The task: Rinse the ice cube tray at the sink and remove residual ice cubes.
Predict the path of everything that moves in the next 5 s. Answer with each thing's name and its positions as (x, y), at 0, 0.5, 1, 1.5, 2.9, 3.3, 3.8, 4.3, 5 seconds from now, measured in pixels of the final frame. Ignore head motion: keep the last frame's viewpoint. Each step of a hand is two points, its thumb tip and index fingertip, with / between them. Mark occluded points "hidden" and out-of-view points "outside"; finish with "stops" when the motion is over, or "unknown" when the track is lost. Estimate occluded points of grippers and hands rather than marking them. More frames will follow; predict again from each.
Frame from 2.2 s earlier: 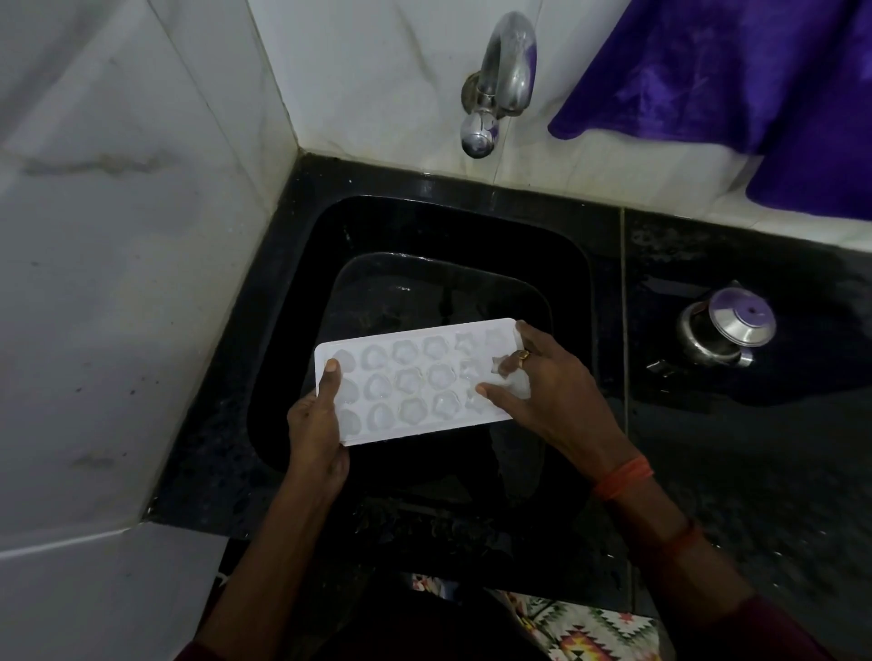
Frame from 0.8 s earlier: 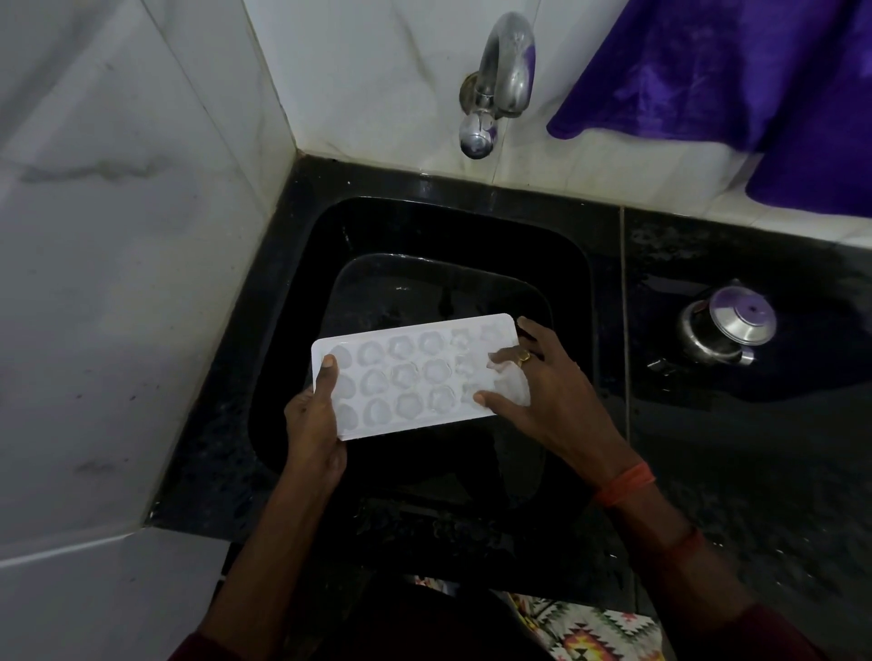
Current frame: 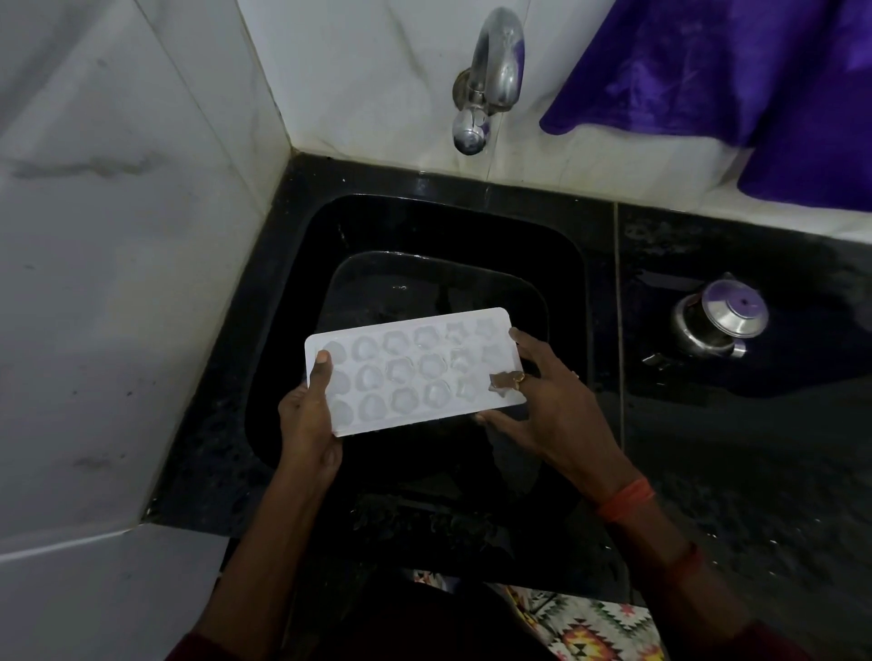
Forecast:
right hand: (479, 419)/(492, 382) (480, 423)/(493, 386) (481, 424)/(494, 391) (480, 425)/(493, 392) (469, 431)/(473, 396) (471, 435)/(475, 407) (470, 433)/(473, 405) (468, 432)/(469, 400) (467, 428)/(469, 396)

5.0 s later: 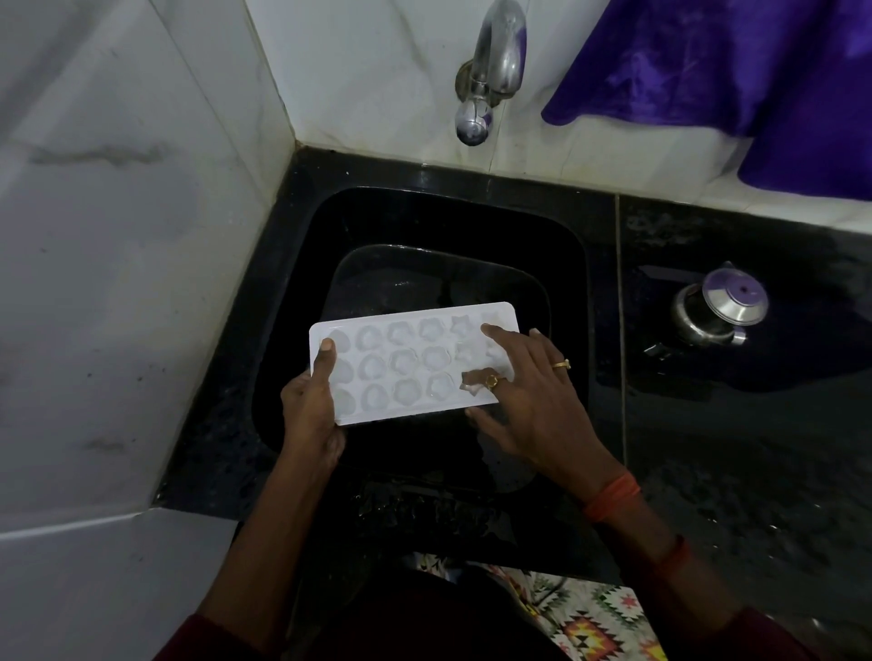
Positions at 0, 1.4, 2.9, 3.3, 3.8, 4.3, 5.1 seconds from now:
white plastic ice cube tray: (420, 363) (432, 364) (425, 369) (425, 372) (425, 375) stops
right hand: (471, 413)/(472, 382) (460, 377)/(479, 357) (457, 378)/(476, 361) (456, 389)/(473, 363) (456, 373)/(476, 363) (453, 360)/(471, 343) (453, 359)/(475, 345)

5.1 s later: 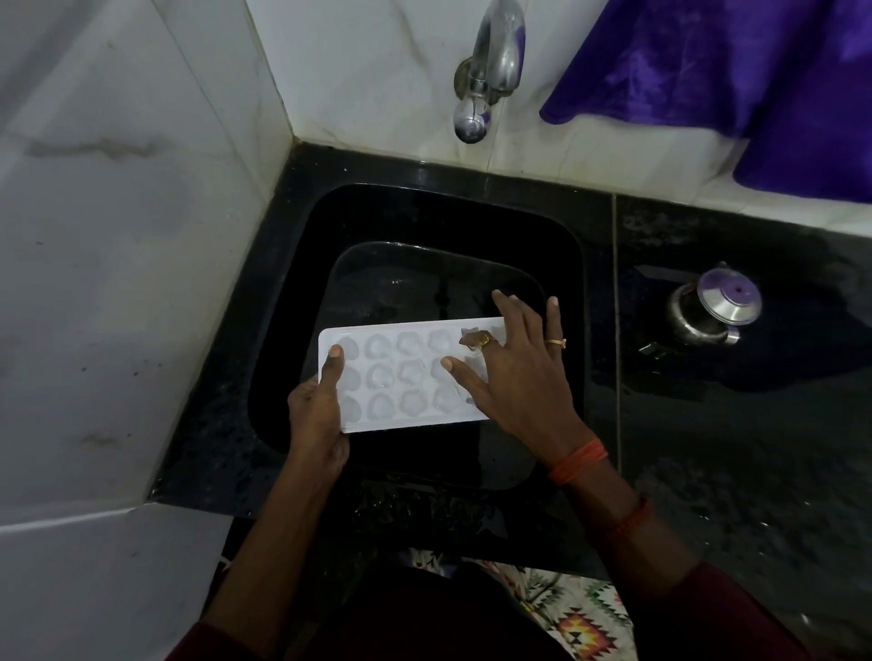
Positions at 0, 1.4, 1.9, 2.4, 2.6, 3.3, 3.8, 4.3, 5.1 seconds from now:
right hand: (449, 356)/(472, 342) (449, 371)/(471, 342) (452, 355)/(476, 339) (430, 371)/(451, 346) (426, 370)/(450, 352) (422, 361)/(449, 348) (406, 366)/(438, 350) (413, 356)/(441, 348) (414, 362)/(438, 347)

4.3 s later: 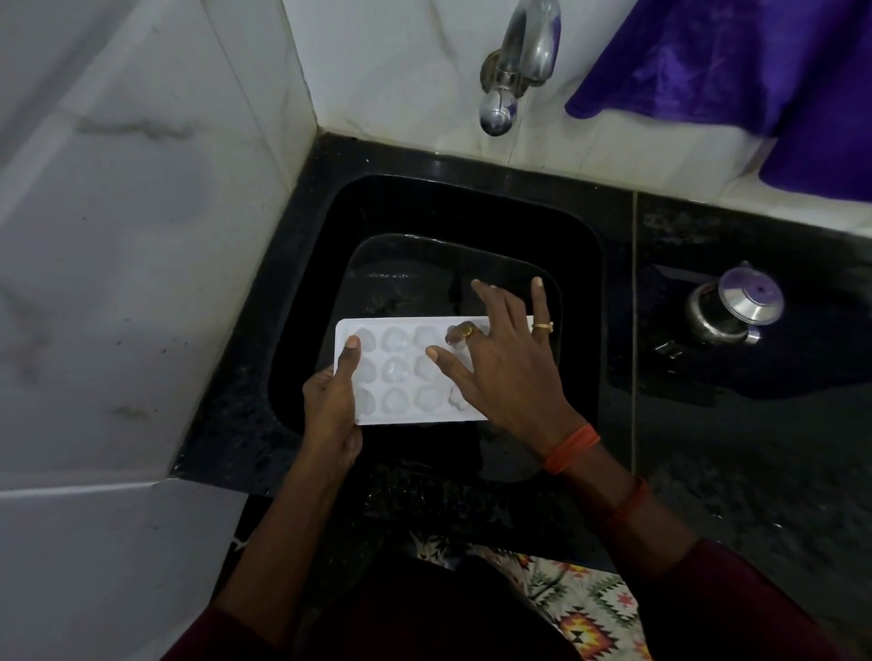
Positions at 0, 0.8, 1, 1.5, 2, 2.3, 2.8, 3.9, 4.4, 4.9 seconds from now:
right hand: (434, 342)/(461, 337) (435, 348)/(457, 335) (440, 342)/(465, 326) (441, 357)/(464, 333) (440, 376)/(461, 356) (439, 377)/(460, 359) (438, 381)/(460, 363) (435, 390)/(457, 367) (437, 388)/(460, 368) (446, 381)/(469, 368)

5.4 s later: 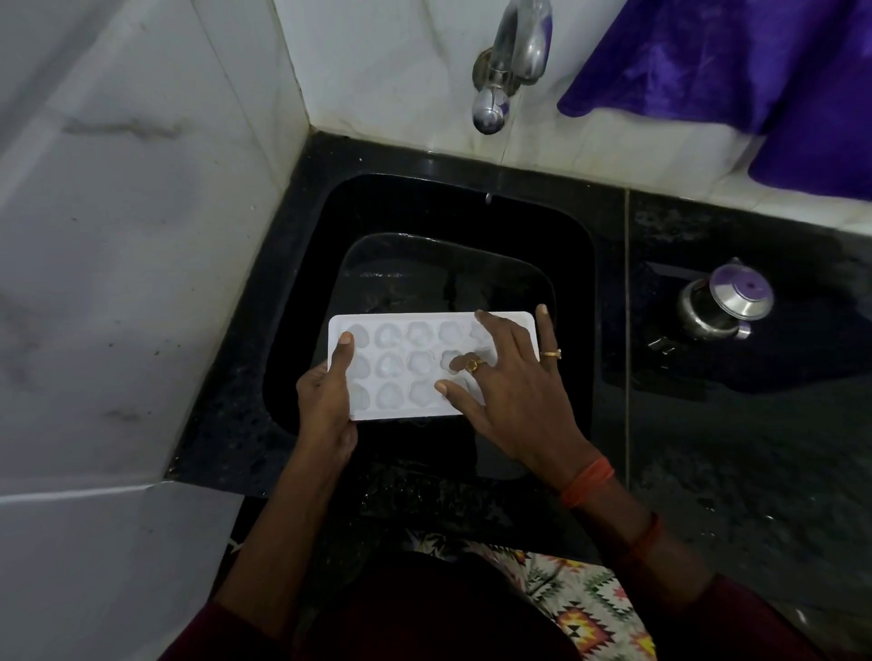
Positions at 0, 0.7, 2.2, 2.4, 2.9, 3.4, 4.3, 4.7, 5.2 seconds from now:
right hand: (442, 376)/(464, 364) (440, 364)/(458, 351) (428, 406)/(447, 385) (427, 407)/(448, 385) (423, 407)/(449, 386) (424, 407)/(450, 386) (430, 401)/(456, 382) (430, 398)/(456, 379) (431, 394)/(452, 378)

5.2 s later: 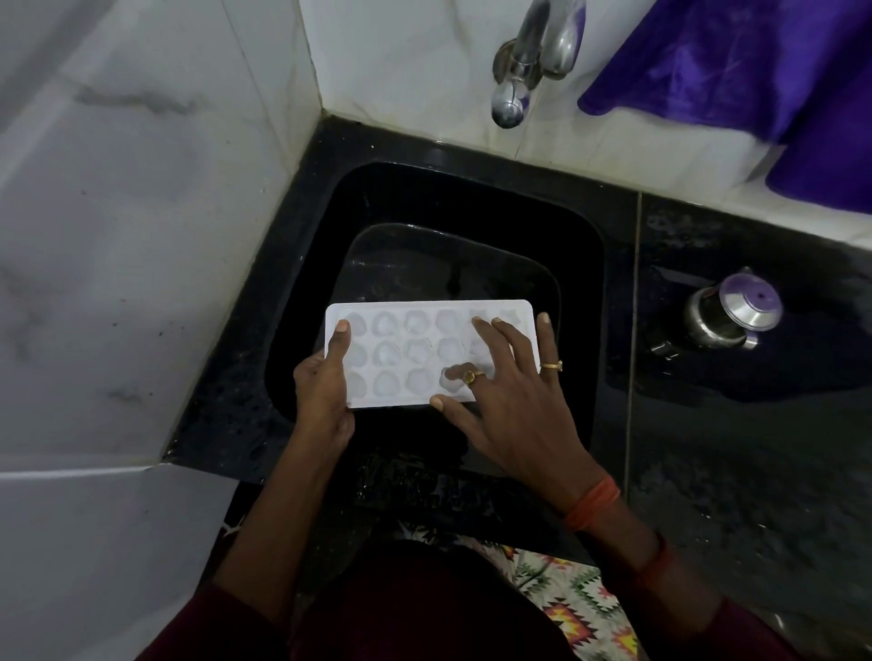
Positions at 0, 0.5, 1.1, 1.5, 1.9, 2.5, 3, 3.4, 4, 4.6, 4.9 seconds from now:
right hand: (438, 390)/(459, 375) (417, 402)/(438, 383) (410, 406)/(437, 384) (403, 404)/(429, 379) (400, 402)/(430, 379) (397, 400)/(424, 377) (397, 394)/(423, 376) (404, 393)/(429, 376) (412, 372)/(437, 352) stops

